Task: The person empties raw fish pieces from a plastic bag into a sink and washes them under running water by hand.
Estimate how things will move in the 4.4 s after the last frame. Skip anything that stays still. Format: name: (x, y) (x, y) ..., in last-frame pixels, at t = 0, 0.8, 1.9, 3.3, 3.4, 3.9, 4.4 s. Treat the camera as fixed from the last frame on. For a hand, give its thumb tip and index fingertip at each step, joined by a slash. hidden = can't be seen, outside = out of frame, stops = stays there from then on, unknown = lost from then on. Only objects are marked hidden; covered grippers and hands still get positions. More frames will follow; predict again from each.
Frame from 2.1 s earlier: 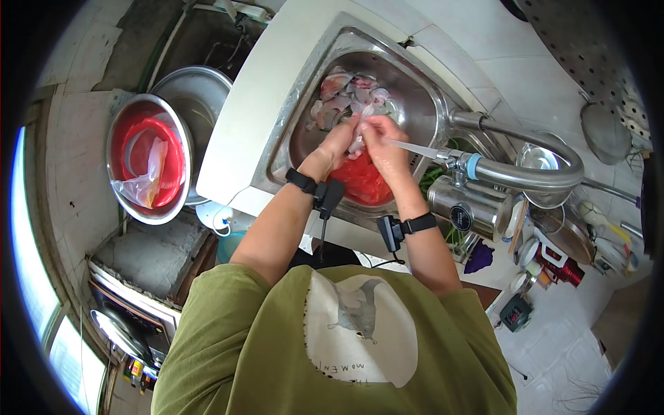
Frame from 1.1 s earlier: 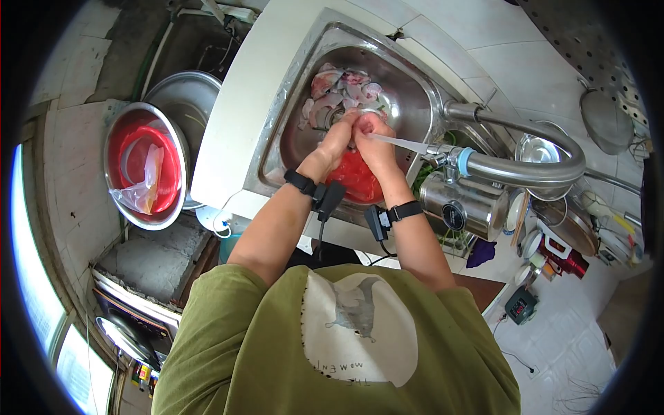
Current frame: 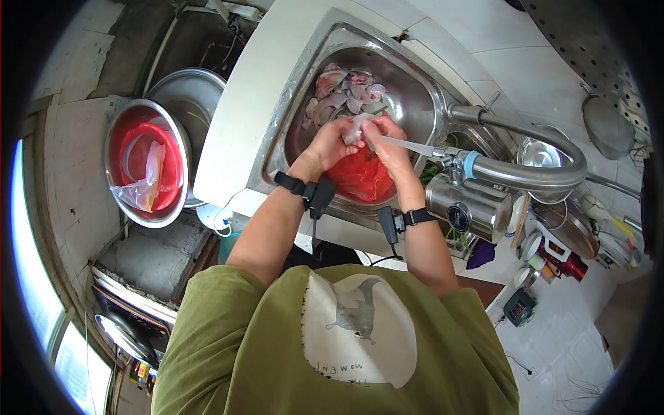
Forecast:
long pale fish slice: (356, 129) (359, 124) (359, 139) (354, 132) (352, 135) (353, 139) (361, 142)
left hand: (350, 129)/(362, 121) (351, 118)/(357, 122) (355, 133)/(362, 128) (353, 137)/(347, 128) stops
right hand: (366, 125)/(368, 123) (378, 142)/(380, 135) (368, 115)/(367, 124) (351, 129)/(350, 122) (358, 127)/(358, 122) (358, 139)/(360, 136) (391, 127)/(391, 120)

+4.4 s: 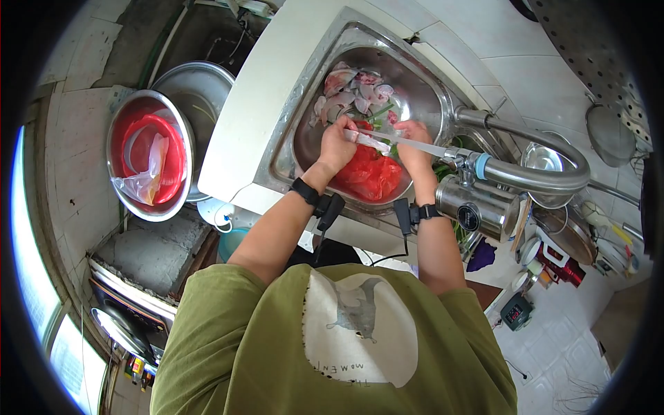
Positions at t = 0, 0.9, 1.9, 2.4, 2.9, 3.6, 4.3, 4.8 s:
long pale fish slice: (368, 141) (358, 134) (351, 125) (351, 124) (343, 122) (366, 134) (378, 116) hidden
left hand: (356, 136)/(353, 131) (346, 129)/(346, 127) (349, 120)/(340, 115) (349, 122)/(339, 115) (339, 118)/(331, 113) (353, 121)/(361, 127) (349, 129)/(352, 130) (345, 109)/(337, 83)
right hand: (399, 127)/(399, 121) (388, 134)/(394, 133) (378, 127)/(372, 127) (366, 133)/(365, 133) (386, 137)/(390, 137) (387, 122)/(381, 130) (386, 107)/(378, 119) (354, 109)/(364, 92)

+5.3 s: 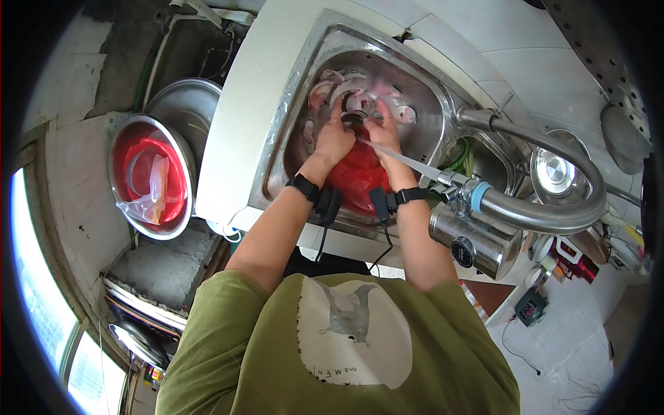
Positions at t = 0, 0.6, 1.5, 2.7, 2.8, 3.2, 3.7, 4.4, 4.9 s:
pink raw fish slice: hidden hidden (354, 110) (350, 149) (349, 148) (358, 143) (356, 147) stops
left hand: (350, 135)/(338, 99) (347, 126)/(348, 107) (353, 132)/(348, 119) (341, 141)/(351, 138) (341, 142)/(350, 134) (346, 143)/(358, 137) (344, 145)/(355, 139) (337, 141)/(347, 136) (342, 142)/(353, 135)
right hand: (368, 120)/(381, 100) (382, 121)/(379, 116) (358, 114)/(367, 105) (370, 154)/(375, 152) (372, 153)/(376, 145) (354, 150)/(359, 151) (357, 153)/(354, 155) (359, 147)/(358, 144) (362, 147)/(366, 146)

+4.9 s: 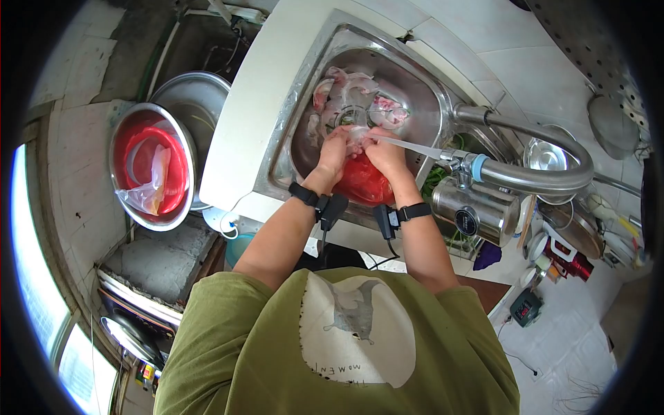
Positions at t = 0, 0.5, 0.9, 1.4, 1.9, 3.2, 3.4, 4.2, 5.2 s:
steel faucet with water filter: (491, 171) (491, 171) (491, 171) (491, 171) (491, 171) (491, 171) (491, 171) (494, 171) (504, 59)
pink raw fish slice: (357, 136) (363, 129) (356, 138) (364, 144) (370, 80) (370, 80) (370, 80) hidden hidden
left hand: (346, 134)/(356, 128) (356, 133)/(362, 132) (353, 135)/(360, 133) (359, 138)/(369, 135) (340, 135)/(343, 130) (361, 131)/(366, 133) (350, 130)/(357, 134) (350, 103)/(342, 93) (362, 159)/(369, 144)
right hand: (365, 139)/(368, 139) (356, 135)/(353, 140) (359, 138)/(358, 136) (367, 138)/(365, 139) (343, 118)/(341, 102) (373, 150)/(376, 139) (375, 154)/(379, 143) (486, 223)/(492, 192) (391, 110)/(401, 103)

